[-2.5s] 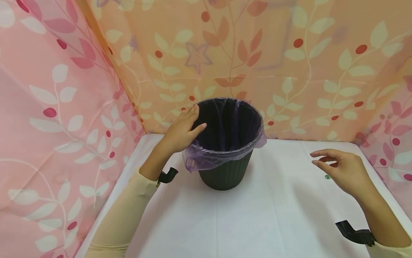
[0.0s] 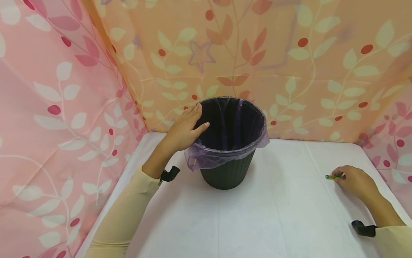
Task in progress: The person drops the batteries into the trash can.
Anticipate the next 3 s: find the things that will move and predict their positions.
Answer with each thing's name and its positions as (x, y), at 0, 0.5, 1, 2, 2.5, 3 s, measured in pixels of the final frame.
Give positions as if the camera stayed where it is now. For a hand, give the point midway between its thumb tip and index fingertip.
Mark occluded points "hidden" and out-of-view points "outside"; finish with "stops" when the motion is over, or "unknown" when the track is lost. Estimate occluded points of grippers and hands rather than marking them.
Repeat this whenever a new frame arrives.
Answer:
small green and yellow battery: (333, 176) (327, 174) (314, 161) (293, 141) (274, 126) (250, 116)
right hand: (336, 180) (330, 178) (319, 166) (297, 146) (279, 131) (256, 122)

